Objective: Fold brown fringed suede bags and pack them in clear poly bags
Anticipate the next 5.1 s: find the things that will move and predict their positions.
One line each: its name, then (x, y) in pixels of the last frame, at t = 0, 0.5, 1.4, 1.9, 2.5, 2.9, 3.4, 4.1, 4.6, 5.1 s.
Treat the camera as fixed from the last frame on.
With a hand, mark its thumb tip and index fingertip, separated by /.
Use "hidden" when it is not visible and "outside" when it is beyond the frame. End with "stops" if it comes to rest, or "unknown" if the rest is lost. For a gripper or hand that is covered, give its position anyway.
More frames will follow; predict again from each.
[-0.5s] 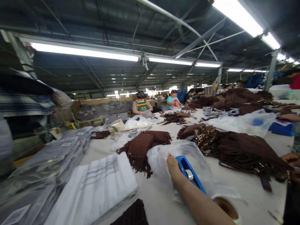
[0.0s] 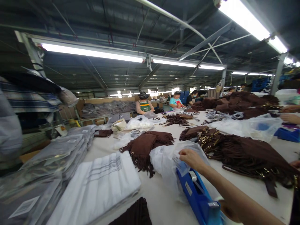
brown fringed suede bag: (134, 216) (134, 216) (134, 216) (134, 216) outside outside outside outside outside outside
small clear accessory packet: (184, 166) outside outside outside outside outside outside outside outside outside
right hand: (175, 154)/(178, 156) outside outside outside/(115, 224) outside outside outside outside unknown

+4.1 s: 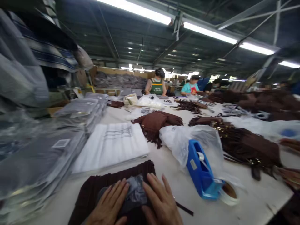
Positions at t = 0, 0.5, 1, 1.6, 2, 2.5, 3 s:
brown fringed suede bag: (120, 197) (122, 199) (125, 187) (123, 180) stops
small clear accessory packet: (129, 193) (130, 196) (134, 190) (121, 188) stops
left hand: (125, 211)/(130, 189) (124, 213)/(129, 187) (120, 196)/(122, 172) (113, 166)/(109, 154) (115, 162)/(110, 152) (114, 154)/(112, 155) (122, 149)/(120, 155)

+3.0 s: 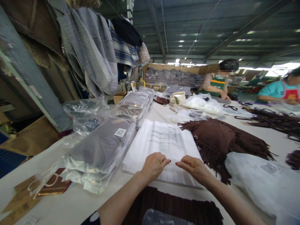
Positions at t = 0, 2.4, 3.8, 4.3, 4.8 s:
brown fringed suede bag: (171, 209) (171, 209) outside outside outside
small clear accessory packet: (166, 219) (166, 219) outside outside outside
clear poly bag with printed text: (164, 149) (177, 175) outside outside outside
left hand: (169, 161)/(165, 166) (126, 199)/(127, 203) outside unknown
right hand: (177, 162)/(185, 171) outside unknown

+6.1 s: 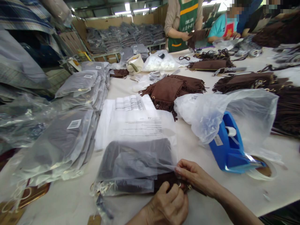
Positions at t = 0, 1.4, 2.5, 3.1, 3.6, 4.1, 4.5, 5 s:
brown fringed suede bag: (138, 166) (137, 166) (137, 167) (141, 165) (155, 163) (157, 151) (157, 148) (159, 144)
clear poly bag with printed text: (140, 150) (139, 152) (140, 151) (147, 153) (161, 152) (159, 138) (159, 136) (160, 134)
left hand: (184, 203)/(187, 197) (184, 183)/(186, 183) (180, 200)/(185, 189) (179, 194)/(180, 181) unknown
right hand: (176, 168)/(180, 174) (177, 166)/(182, 174) (177, 166)/(181, 174) (181, 186)/(179, 186) unknown

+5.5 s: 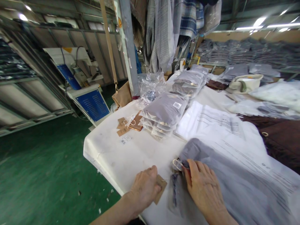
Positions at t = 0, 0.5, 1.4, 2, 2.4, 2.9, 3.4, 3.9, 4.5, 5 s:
brown fringed suede bag: (227, 186) (228, 183) (226, 177) (228, 175) (231, 173) (230, 173) (231, 171) (232, 171) (233, 167) (234, 167)
clear poly bag with printed text: (237, 178) (237, 174) (236, 185) (234, 181) (236, 181) (236, 181) (237, 178) (238, 178) (237, 175) (238, 175)
brown paper hang tag: (159, 188) (160, 189) (160, 189) (160, 189) (175, 176) hidden hidden hidden (197, 172) (193, 174)
left hand: (155, 187)/(157, 178) (168, 162)/(171, 156) (174, 156)/(175, 163) (176, 162)/(177, 162) (176, 157)/(176, 166) (178, 155)/(177, 164) (177, 156)/(177, 163) (176, 158)/(177, 163) (179, 158)/(181, 159) (179, 158)/(180, 159)
right hand: (186, 166)/(186, 168) (186, 169)/(183, 167) (207, 185)/(202, 169) (210, 190)/(199, 171) (181, 187)/(178, 175) (192, 181)/(187, 173) (188, 177)/(181, 175) (199, 179)/(194, 176) (197, 175)/(194, 169) (195, 172)/(190, 168)

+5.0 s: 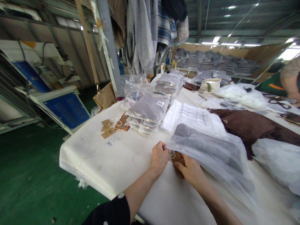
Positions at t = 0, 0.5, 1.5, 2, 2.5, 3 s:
brown fringed suede bag: (209, 152) (207, 151) (204, 151) (202, 151) stops
clear poly bag with printed text: (212, 157) (210, 156) (209, 157) (207, 157) (206, 158) (206, 161)
brown paper hang tag: (178, 162) (183, 153) hidden hidden hidden hidden
left hand: (165, 150)/(167, 150) (162, 153)/(165, 152) (169, 158)/(170, 151) (168, 161)/(169, 153) (165, 164)/(168, 156) (167, 164)/(167, 160)
right hand: (179, 159)/(175, 157) (187, 154)/(184, 155) (185, 165)/(175, 156) unknown

